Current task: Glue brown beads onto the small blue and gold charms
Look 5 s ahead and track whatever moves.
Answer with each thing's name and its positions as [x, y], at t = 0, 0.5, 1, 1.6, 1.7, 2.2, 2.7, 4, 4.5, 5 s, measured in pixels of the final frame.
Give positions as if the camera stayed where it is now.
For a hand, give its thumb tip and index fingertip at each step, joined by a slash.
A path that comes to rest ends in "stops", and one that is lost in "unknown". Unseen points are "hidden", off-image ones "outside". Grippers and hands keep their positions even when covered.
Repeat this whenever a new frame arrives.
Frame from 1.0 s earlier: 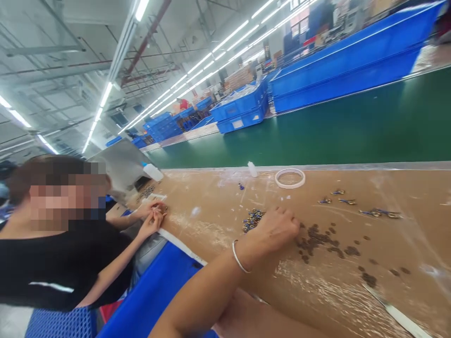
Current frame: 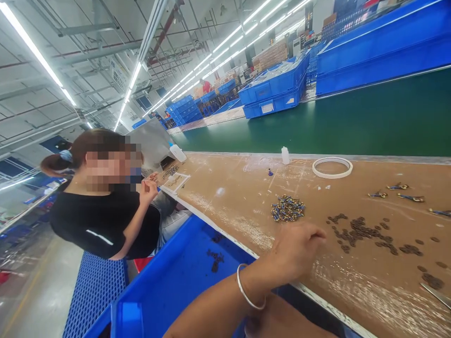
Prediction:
small brown bead: hidden hidden [379, 286] [382, 289] [383, 289] [385, 288] [389, 290] [384, 291] [384, 291] hidden
blue and gold charm: hidden hidden hidden hidden hidden hidden hidden [279, 201] [282, 205] outside
left hand: [325, 239]/[332, 242] [360, 278]/[369, 288] [367, 293]/[398, 298] [375, 296]/[388, 288] [375, 294]/[389, 289] [369, 292]/[390, 288] [370, 295]/[392, 294] [276, 202]/[279, 199] [285, 199]/[279, 195] outside

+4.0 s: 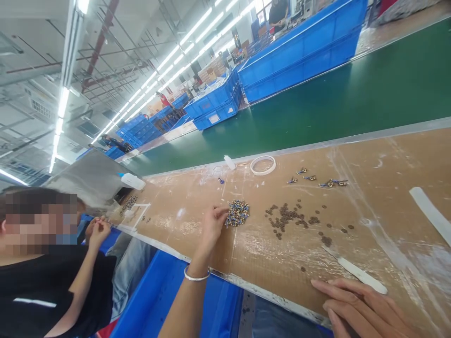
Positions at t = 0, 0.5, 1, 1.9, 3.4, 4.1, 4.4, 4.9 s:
blue and gold charm: [229, 211] [224, 219] [347, 287] outside [334, 267] [306, 265] [307, 264] [312, 263]
left hand: [227, 213]/[229, 209] [224, 213]/[223, 209] [344, 278]/[341, 281] outside [337, 262]/[321, 259] [306, 266]/[305, 266] [305, 266]/[305, 267] [310, 266]/[312, 268]

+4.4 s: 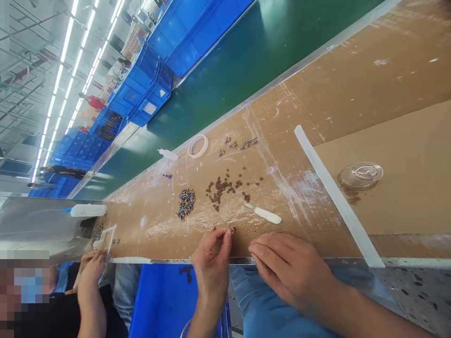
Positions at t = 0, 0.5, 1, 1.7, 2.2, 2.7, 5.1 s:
blue and gold charm: [231, 230] [233, 228] [234, 228] [240, 241] [242, 244] [237, 146] hidden
left hand: [229, 233]/[231, 233] [231, 231]/[233, 232] [233, 229]/[236, 231] [236, 248]/[232, 241] [236, 250]/[240, 250] [237, 145]/[237, 148] unknown
right hand: [258, 254]/[249, 251] [261, 252]/[250, 254] [259, 251]/[250, 254] [256, 241]/[246, 241] [252, 248]/[244, 251] [271, 233]/[255, 230] unknown

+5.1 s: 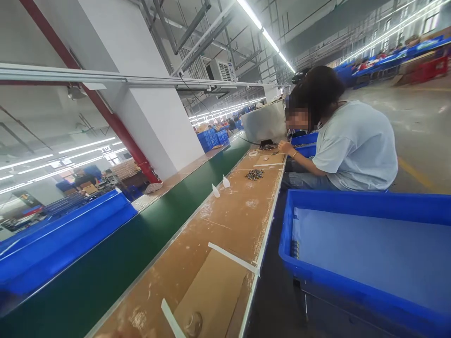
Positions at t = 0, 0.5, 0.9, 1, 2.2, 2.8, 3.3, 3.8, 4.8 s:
large white glue bottle with blue cap: hidden hidden hidden [206, 297] [220, 275] [217, 281] [219, 279] hidden [224, 280]

